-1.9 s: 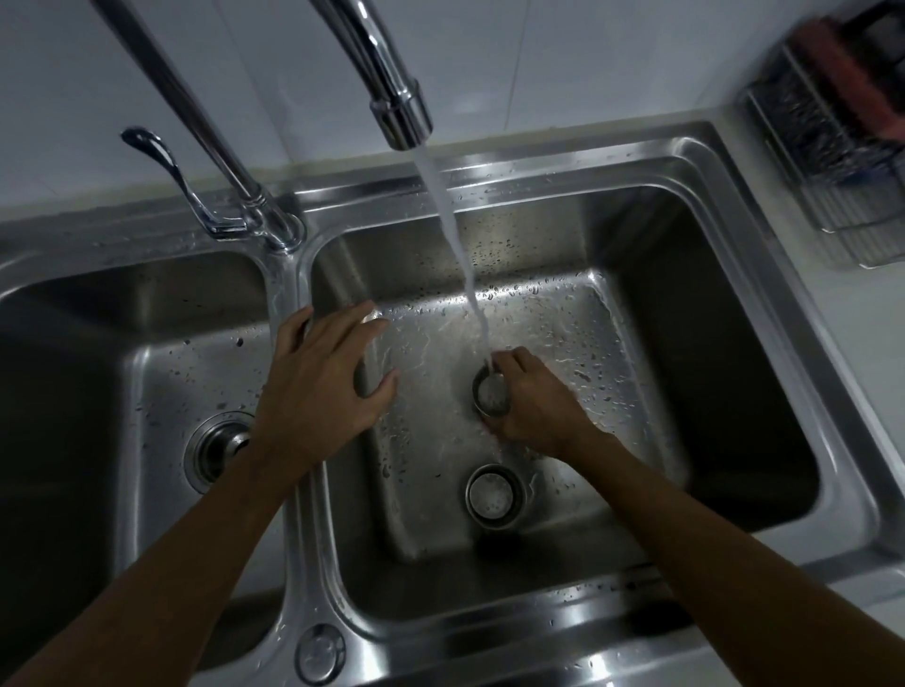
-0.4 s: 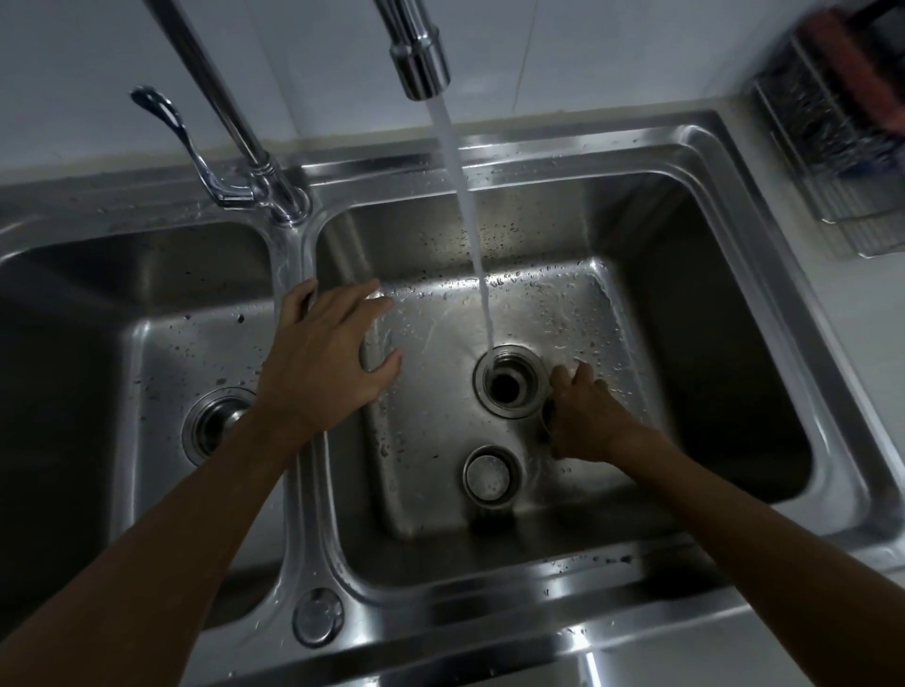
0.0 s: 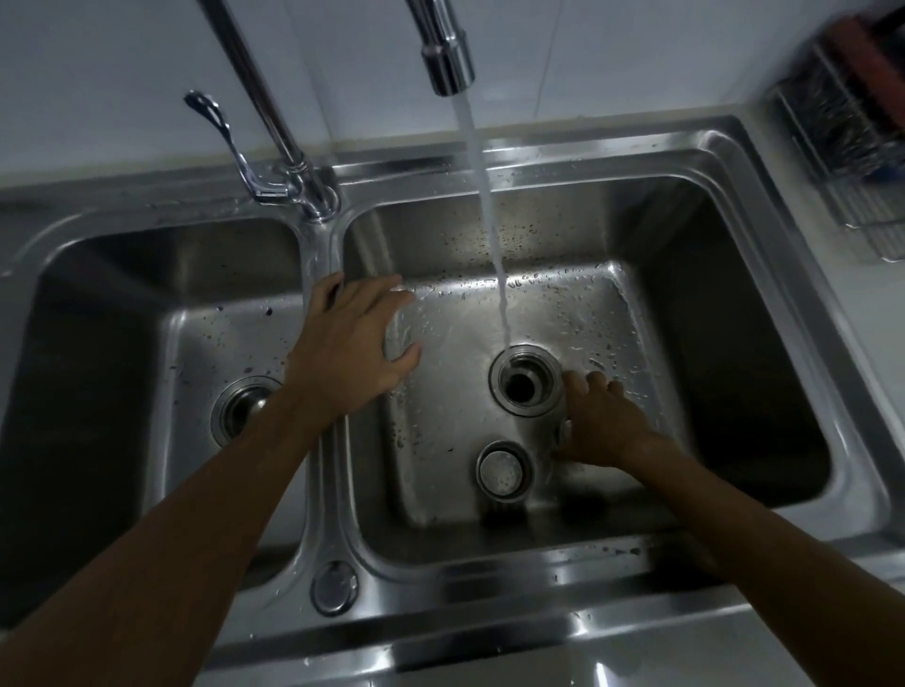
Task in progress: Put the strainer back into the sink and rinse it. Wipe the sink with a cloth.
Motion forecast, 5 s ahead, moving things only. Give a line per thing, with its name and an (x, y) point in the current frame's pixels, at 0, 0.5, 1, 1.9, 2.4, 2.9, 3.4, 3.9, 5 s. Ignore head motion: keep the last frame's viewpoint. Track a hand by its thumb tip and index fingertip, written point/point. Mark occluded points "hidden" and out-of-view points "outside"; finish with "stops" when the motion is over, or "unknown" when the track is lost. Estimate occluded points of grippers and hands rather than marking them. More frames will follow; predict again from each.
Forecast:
metal sink strainer basket: (568, 432) (579, 432) (589, 432) (589, 432) (589, 432) (589, 432) (589, 432) (589, 432) (498, 483)
black cloth: hidden hidden hidden outside outside (447, 399) (410, 341) (544, 286) (536, 426)
left hand: (417, 345)/(405, 294) (322, 258)/(279, 183) (253, 152)/(196, 73) (588, 306)/(542, 230) outside (417, 352)/(380, 303) (376, 357)/(343, 312) (401, 370)/(393, 318) (398, 364)/(392, 328)
right hand: (551, 448)/(567, 377) (332, 283)/(324, 239) (305, 227)/(276, 188) (650, 312)/(637, 249) outside (468, 425)/(434, 376) (390, 382)/(388, 339) (534, 318)/(532, 282) (545, 467)/(516, 439)

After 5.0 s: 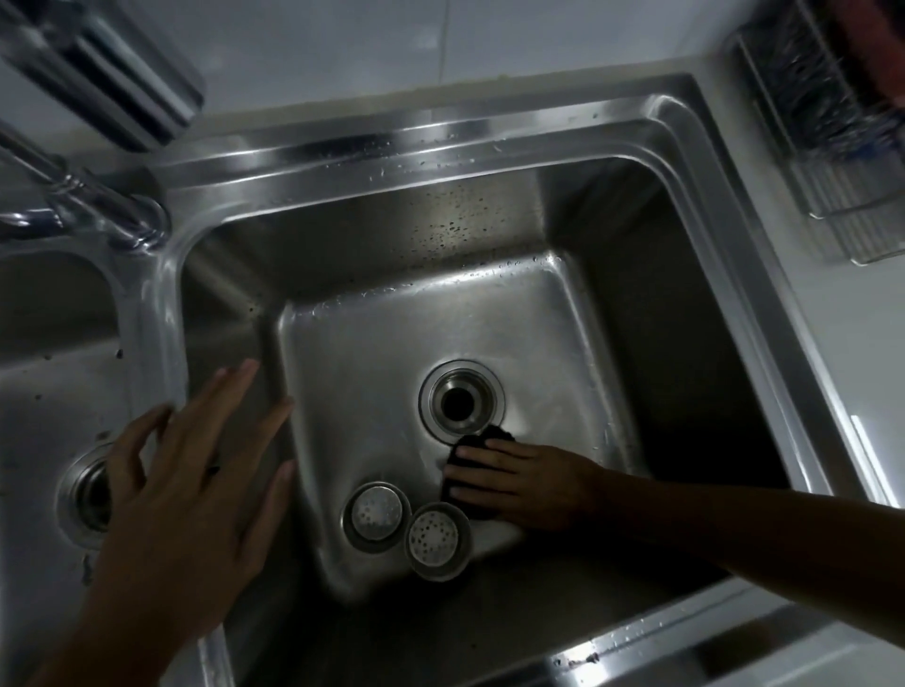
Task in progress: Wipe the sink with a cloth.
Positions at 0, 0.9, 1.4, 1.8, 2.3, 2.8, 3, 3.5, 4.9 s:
metal sink strainer basket: (436, 540) hidden hidden (451, 501) stops
black cloth: (475, 467) (314, 328) (232, 292) (255, 302) (278, 312) (549, 339) (589, 449) (549, 630) outside
left hand: (277, 458)/(269, 398) (286, 464)/(237, 372) (282, 460)/(193, 367) (283, 453)/(198, 364) (292, 466)/(214, 368) (290, 456)/(189, 357) (289, 457)/(179, 365) (282, 460)/(178, 376) (45, 526)/outside
right hand: (491, 500)/(455, 474) (297, 362)/(311, 305) (268, 275)/(260, 267) unknown

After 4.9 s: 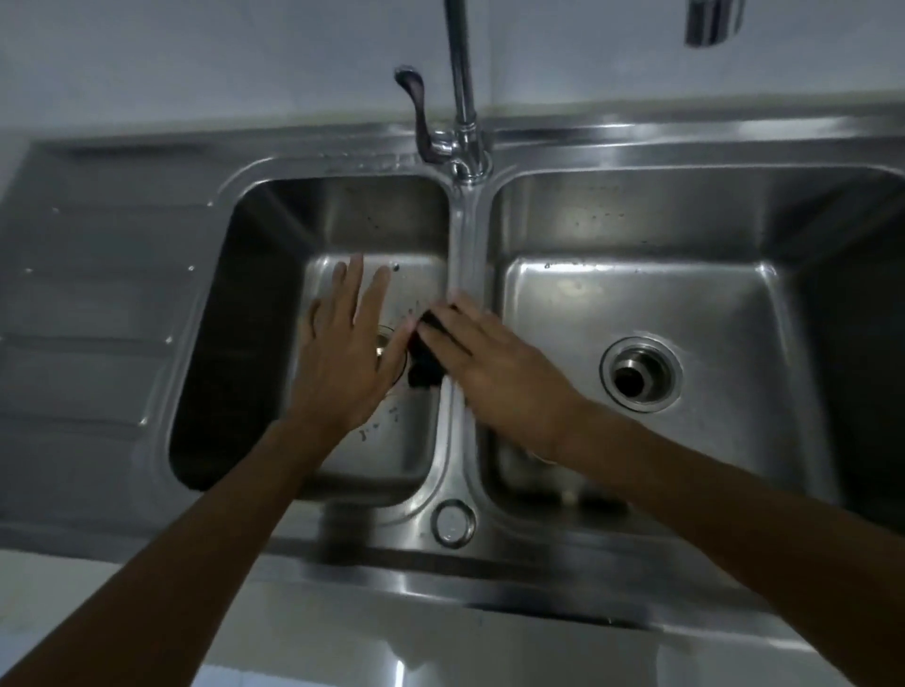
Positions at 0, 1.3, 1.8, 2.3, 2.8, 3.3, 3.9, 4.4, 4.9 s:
black cloth: (427, 354) (353, 284) (304, 295) (319, 341) (315, 454) (398, 322) (361, 249) (324, 171) (331, 193)
left hand: (405, 319)/(377, 263) (220, 344)/(188, 297) (221, 344)/(190, 296) (221, 344)/(182, 295) (221, 345)/(179, 295) (222, 347)/(182, 294) (219, 346)/(184, 293) (218, 349)/(186, 298) (220, 349)/(190, 298)
right hand: (472, 366)/(432, 322) (359, 300)/(360, 257) (301, 320)/(306, 275) (337, 353)/(312, 322) (342, 470)/(301, 444) (400, 345)/(410, 294) (379, 250)/(349, 243) (339, 193)/(326, 131) (373, 219)/(328, 167)

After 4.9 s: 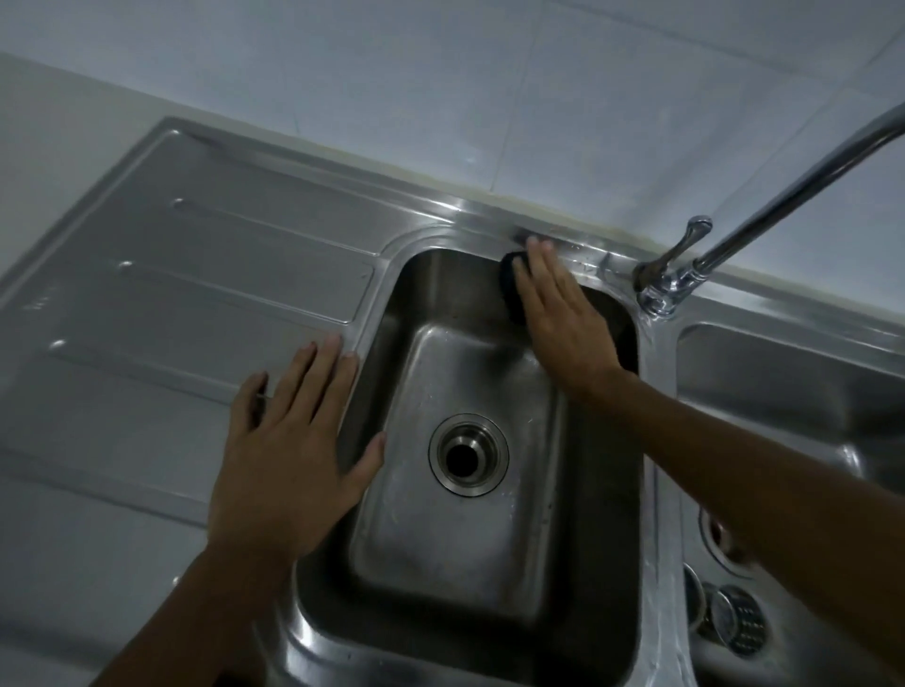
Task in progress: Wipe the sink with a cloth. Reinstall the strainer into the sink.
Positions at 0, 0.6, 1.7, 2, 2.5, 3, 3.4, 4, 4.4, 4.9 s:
black cloth: (515, 283) (518, 378) (512, 346) (510, 352) (347, 533) (343, 582) (678, 651) outside outside outside
left hand: (376, 433)/(343, 358) (372, 430)/(340, 356) (367, 430)/(339, 355) (367, 430)/(338, 354) (366, 429)/(339, 353) (411, 474)/(361, 399) (823, 661)/(743, 568) outside outside outside/(786, 569)
right hand: (551, 322)/(523, 259) (533, 389)/(529, 343) (523, 365)/(516, 365) (506, 360)/(509, 352) (363, 576)/(353, 553) (386, 638)/(407, 630) outside outside outside outside/(849, 602)

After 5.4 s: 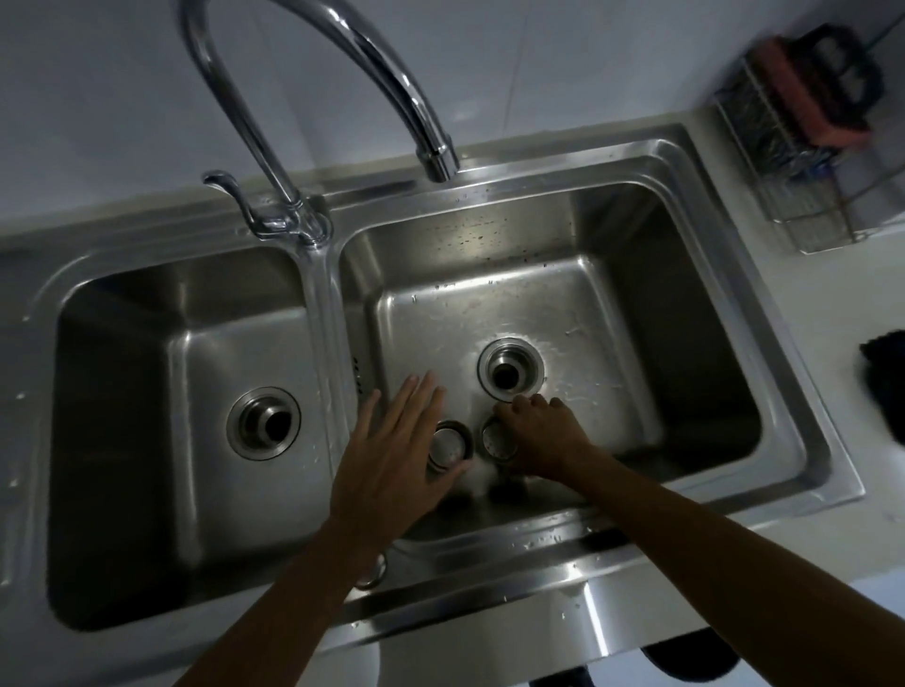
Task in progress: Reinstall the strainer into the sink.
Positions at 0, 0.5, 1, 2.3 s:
metal sink strainer basket: (499, 439) (511, 368) (505, 373) (395, 409)
metal sink strainer basket: (447, 446) (447, 446) (447, 446) (195, 405)
left hand: (467, 454)/(433, 389) (448, 439)/(405, 374) (444, 425)/(389, 369) (210, 473)/(152, 416)
right hand: (503, 466)/(503, 409) (508, 394)/(522, 343) (501, 417)/(500, 347) (196, 445)/(199, 372)

